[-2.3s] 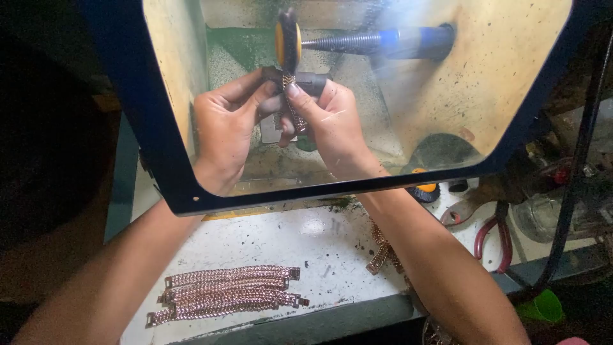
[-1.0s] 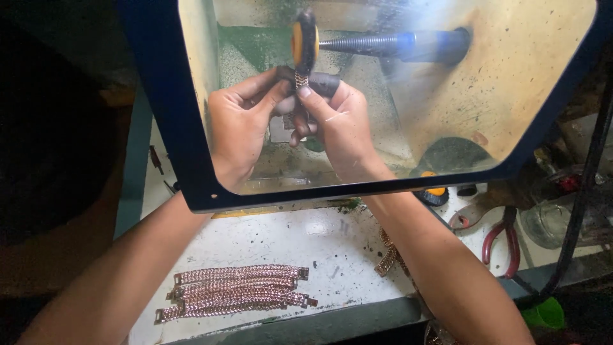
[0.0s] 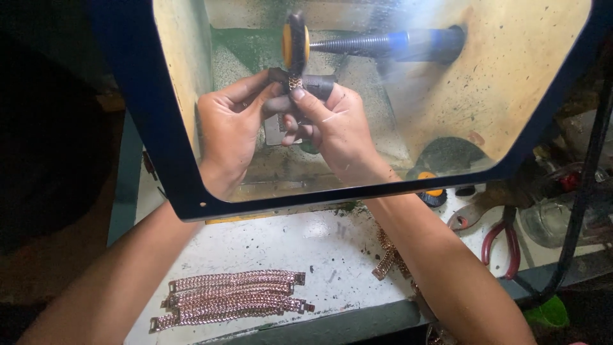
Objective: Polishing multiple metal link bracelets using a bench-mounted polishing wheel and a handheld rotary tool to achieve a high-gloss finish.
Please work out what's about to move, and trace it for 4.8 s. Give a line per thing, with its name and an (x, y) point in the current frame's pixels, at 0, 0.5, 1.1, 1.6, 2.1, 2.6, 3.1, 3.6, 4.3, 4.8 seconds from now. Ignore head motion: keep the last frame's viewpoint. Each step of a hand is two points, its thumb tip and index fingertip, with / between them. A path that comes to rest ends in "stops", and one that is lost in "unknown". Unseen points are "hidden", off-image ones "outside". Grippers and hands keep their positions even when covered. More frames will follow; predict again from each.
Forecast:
rose-gold link bracelet: (296, 84) (297, 83) (292, 79) (288, 75) (300, 81) (299, 79) (296, 79) (302, 89) (308, 97) (295, 116)
left hand: (284, 81)/(281, 65) (284, 88)/(279, 65) (282, 82)/(277, 60) (279, 86)/(273, 62) (287, 92)/(283, 71) (287, 88)/(283, 70) (285, 89)/(277, 66) (287, 97)/(275, 70) (306, 107)/(306, 99) (284, 93)/(284, 89)
right hand: (291, 88)/(284, 98) (295, 90)/(288, 93) (291, 78)/(295, 101) (287, 84)/(301, 99) (299, 92)/(289, 91) (298, 87)/(299, 95) (295, 93)/(283, 83) (300, 107)/(290, 90) (316, 111)/(306, 125) (324, 105)/(294, 122)

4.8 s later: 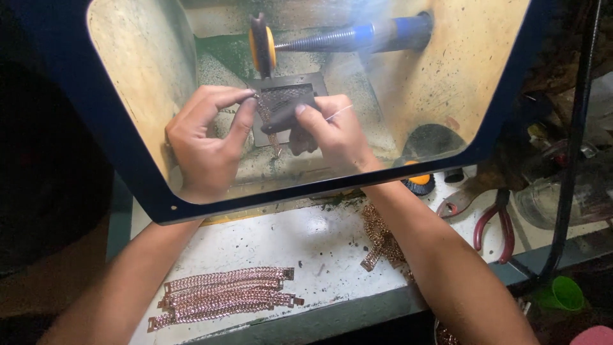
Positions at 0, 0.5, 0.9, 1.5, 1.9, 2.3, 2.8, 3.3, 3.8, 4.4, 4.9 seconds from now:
rose-gold link bracelet: (267, 120) (265, 116) (268, 109) (265, 90) (265, 88) (266, 89) (267, 90) (268, 92) (267, 90) stops
left hand: (252, 98)/(252, 95) (255, 100)/(254, 98) (261, 97)/(257, 82) (256, 94)/(251, 72) stops
right hand: (294, 106)/(270, 125) (255, 130)/(248, 121) (257, 98)/(252, 95) (261, 91)/(261, 98) (263, 93)/(263, 99) (262, 95)/(258, 92) (263, 97)/(260, 90) (264, 98)/(260, 89) (262, 97)/(256, 92) stops

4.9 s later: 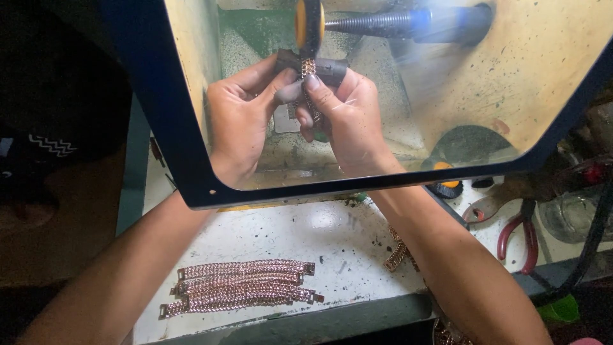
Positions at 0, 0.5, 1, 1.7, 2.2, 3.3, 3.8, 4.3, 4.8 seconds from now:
right hand: (305, 77)/(297, 73) (306, 78)/(299, 75) (304, 80)/(297, 74) (304, 80)/(297, 73) (306, 71)/(301, 79) (307, 67)/(313, 83) (302, 74)/(299, 82) (306, 75)/(297, 78) (306, 66)/(309, 81)

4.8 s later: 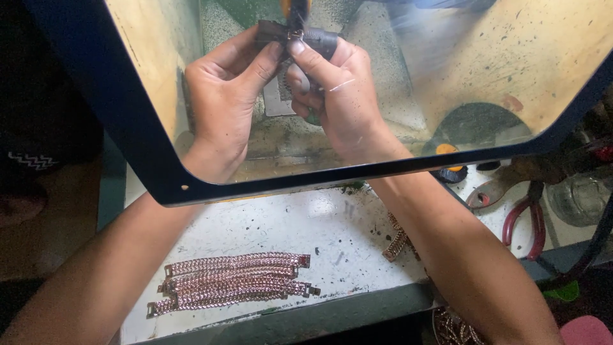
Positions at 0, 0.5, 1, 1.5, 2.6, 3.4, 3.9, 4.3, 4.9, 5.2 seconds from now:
rose-gold link bracelet: (296, 35) (294, 39) (294, 36) (290, 53) (301, 65) (298, 82) (300, 75) (295, 78) (296, 61) (292, 44)
left hand: (280, 48)/(272, 20) (282, 53)/(271, 19) (281, 54)/(271, 18) (292, 65)/(270, 31) (299, 78)/(294, 57) (297, 83)/(280, 23) (282, 78)/(263, 17) (284, 63)/(256, 11) (277, 49)/(284, 25) (272, 47)/(273, 22)
right hand: (290, 41)/(294, 58) (289, 50)/(280, 47) (290, 51)/(281, 57) (283, 73)/(276, 58) (300, 92)/(295, 93) (308, 78)/(289, 47) (305, 79)/(300, 42) (289, 90)/(289, 100) (284, 51)/(279, 54) (284, 52)/(282, 51)

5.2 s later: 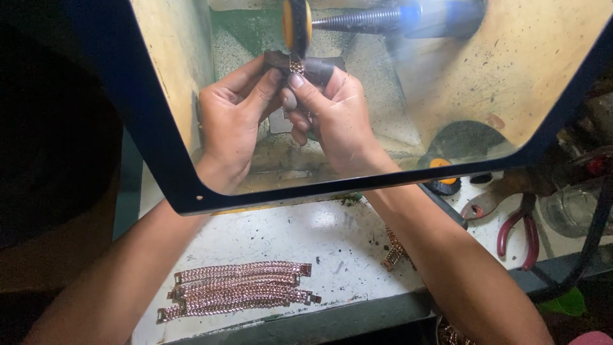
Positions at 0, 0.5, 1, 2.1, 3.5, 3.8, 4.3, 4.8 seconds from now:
right hand: (289, 77)/(288, 76) (291, 82)/(286, 78) (291, 86)/(288, 76) stops

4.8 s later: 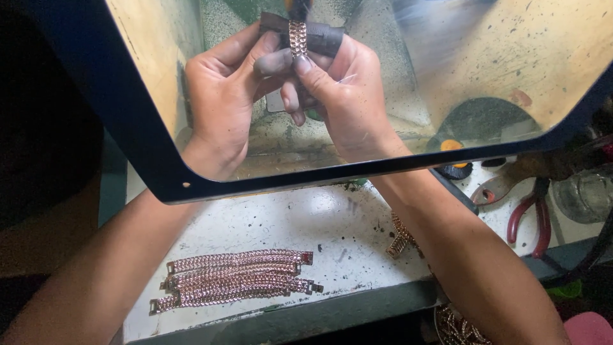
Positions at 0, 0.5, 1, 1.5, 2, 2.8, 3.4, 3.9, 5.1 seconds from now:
rose-gold link bracelet: (298, 41) (298, 40) (298, 40) (298, 42) (300, 34) (299, 28) (298, 31) (300, 27) (285, 30)
left hand: (282, 43)/(289, 17) (281, 40)/(292, 17) (279, 42)/(289, 16) (278, 40)/(291, 15) (279, 40)/(289, 16) (273, 40)/(282, 15) (268, 39)/(278, 14) (279, 36)/(286, 17) (270, 25)/(282, 16)
right hand: (291, 59)/(281, 36) (290, 58)/(283, 37) (293, 60)/(283, 39) (291, 60)/(281, 40) (297, 51)/(287, 46) (297, 39)/(290, 51) (298, 46)/(294, 44) (300, 35)/(299, 39) (295, 23)/(295, 46)

